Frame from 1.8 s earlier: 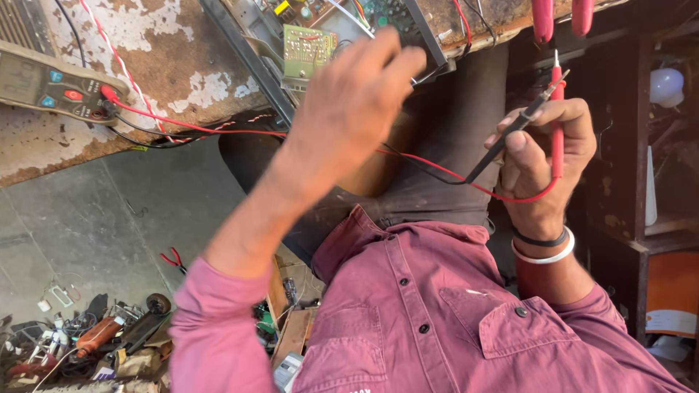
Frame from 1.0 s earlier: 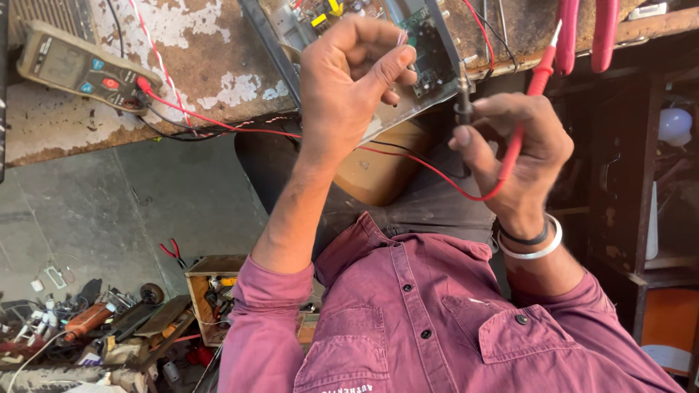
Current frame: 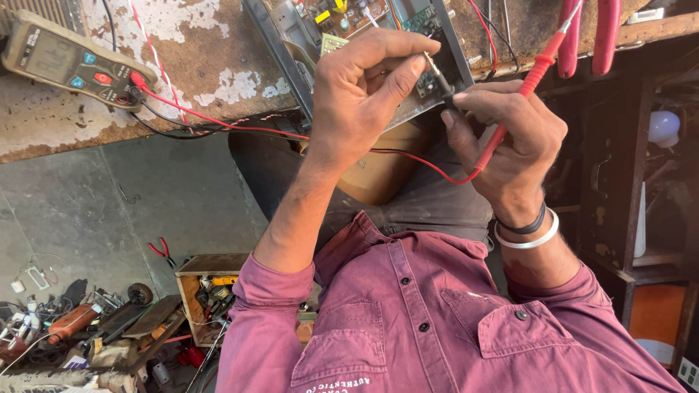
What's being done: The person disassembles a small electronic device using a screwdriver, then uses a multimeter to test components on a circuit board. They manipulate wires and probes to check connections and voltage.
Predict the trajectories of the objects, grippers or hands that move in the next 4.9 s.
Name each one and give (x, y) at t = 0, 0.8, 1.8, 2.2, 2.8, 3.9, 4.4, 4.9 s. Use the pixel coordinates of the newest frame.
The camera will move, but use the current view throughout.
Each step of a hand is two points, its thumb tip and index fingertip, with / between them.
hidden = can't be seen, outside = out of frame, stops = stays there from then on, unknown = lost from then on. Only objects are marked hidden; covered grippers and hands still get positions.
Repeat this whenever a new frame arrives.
red multimeter probe: (520, 96) (515, 104) (507, 105) (510, 101) (528, 89) (455, 159) (493, 190) (602, 181)
black multimeter probe: (446, 92) (440, 91) (436, 107) (437, 106) (440, 104) (426, 111) (432, 112) (564, 90)
left hand: (419, 64)/(428, 47) (418, 72)/(421, 65) (415, 87)/(420, 73) (421, 86)/(429, 70) (432, 78)/(440, 66) (408, 91)/(415, 77) (381, 75)/(386, 61) (408, 105)/(408, 81)
right hand: (446, 114)/(463, 98) (442, 113)/(460, 101) (460, 90)/(450, 67) (471, 87)/(464, 60) (492, 72)/(488, 56) (424, 141)/(437, 108) (459, 155)/(481, 129) (574, 127)/(582, 107)

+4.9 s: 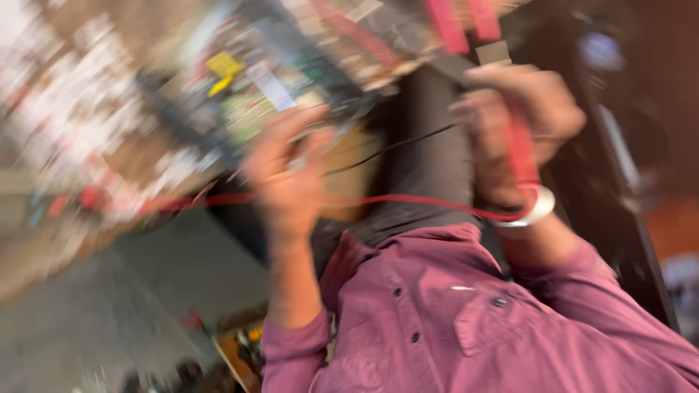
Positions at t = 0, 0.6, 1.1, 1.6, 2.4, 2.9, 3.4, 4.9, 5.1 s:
red multimeter probe: (521, 142) (334, 115) (310, 98) (302, 108) (372, 102) (520, 155) (490, 169) (490, 149) (439, 143)
black multimeter probe: (453, 72) (249, 79) (258, 61) hidden hidden (430, 68) (403, 116) (359, 120) (359, 120)
left hand: (326, 133)/(316, 113) (342, 150)/(328, 129) (345, 152)/(328, 127) (354, 146)/(341, 128) (332, 149)/(322, 130) (320, 129)/(311, 117) (308, 127)/(288, 105) (340, 114)/(338, 107) (343, 113)/(337, 104)
right hand: (476, 101)/(476, 81) (314, 84)/(315, 72) (295, 73)/(314, 66) (284, 84)/(302, 66) (316, 71)/(347, 46) (480, 106)/(478, 107) (451, 135)/(449, 133) (461, 122)/(467, 79) (386, 145)/(401, 122)

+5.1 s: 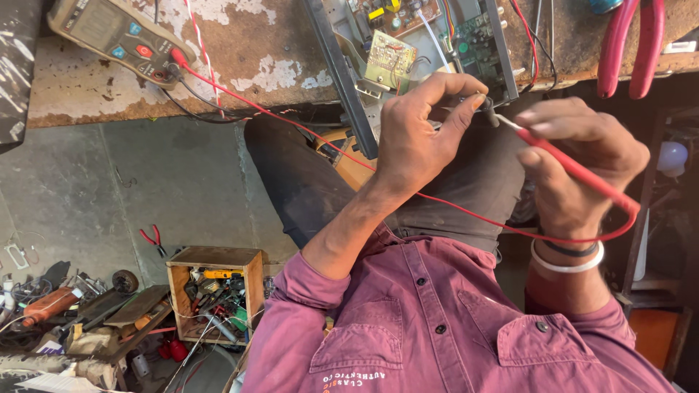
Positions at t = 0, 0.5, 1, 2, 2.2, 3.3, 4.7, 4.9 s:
red multimeter probe: (573, 167) (551, 146) (546, 142) (549, 136) (550, 135) (547, 135) stops
left hand: (478, 99)/(477, 88) (475, 101)/(477, 84) (473, 101)/(478, 81) (479, 97)/(483, 78) stops
right hand: (517, 147)/(537, 131) (484, 121)/(509, 107) (488, 118)/(508, 107) (489, 110)/(511, 95) (490, 109)/(513, 95) (488, 110)/(511, 96) stops

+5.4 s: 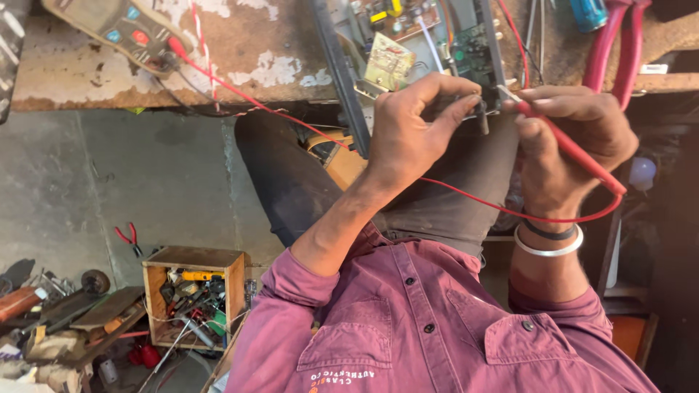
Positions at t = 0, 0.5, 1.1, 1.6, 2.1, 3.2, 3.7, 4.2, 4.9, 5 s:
red multimeter probe: (568, 145) (566, 156) (528, 152) (532, 146) (532, 146) (450, 233) (494, 132) (462, 141) (478, 85) (492, 76)
left hand: (473, 99)/(469, 87) (469, 99)/(469, 88) (467, 101)/(469, 87) (469, 100)/(473, 82) (470, 101)/(474, 80) (446, 81)/(444, 55) (444, 78)/(425, 14) (416, 22)/outside (437, 64)/outside (446, 70)/outside
right hand: (525, 117)/(545, 105) (525, 136)/(548, 114) (466, 124)/(494, 112) (479, 115)/(502, 112) (475, 118)/(507, 106) (423, 228)/(425, 212) (455, 84)/(491, 83) (448, 105)/(458, 107) (460, 68)/(464, 49) (463, 54)/(483, 39)

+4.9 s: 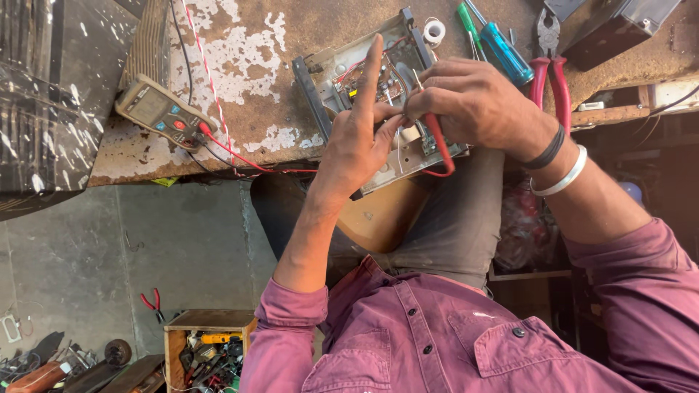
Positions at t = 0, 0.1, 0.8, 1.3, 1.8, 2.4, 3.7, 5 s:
red multimeter probe: (436, 133) (445, 125) (442, 128) (426, 132) (395, 135) (393, 131) (405, 132) (430, 146)
left hand: (404, 121)/(369, 42) (412, 125)/(373, 49) (409, 112)/(382, 56) (397, 114)/(367, 58) (374, 106)/(347, 65) (382, 98)/(376, 90) (386, 99)/(382, 94) (387, 110)/(381, 102)
right hand: (421, 122)/(418, 109) (422, 112)/(431, 100) (414, 106)/(434, 91) (408, 110)/(422, 97) (396, 120)/(391, 102) (392, 103)/(396, 86) (395, 105)/(414, 89) (407, 122)/(430, 104)

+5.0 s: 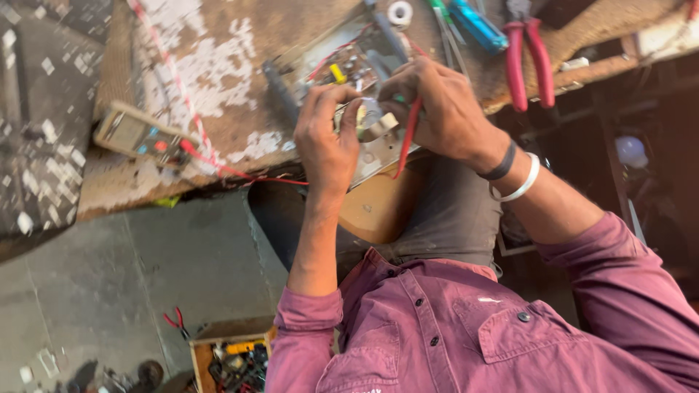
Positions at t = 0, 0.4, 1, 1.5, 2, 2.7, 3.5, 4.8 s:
red multimeter probe: (410, 131) (442, 36) (458, 18) stops
left hand: (362, 101)/(354, 94) (352, 114)/(348, 108) (467, 221)/(467, 212) (495, 219)/(498, 209) (458, 215)/(459, 205) (462, 217)/(462, 207) (465, 215)/(465, 208) (438, 210)/(439, 206)
right hand: (384, 110)/(402, 88) (490, 21)/(497, 31) (610, 87)/(605, 92) (638, 147)/(639, 138) outside outside outside outside

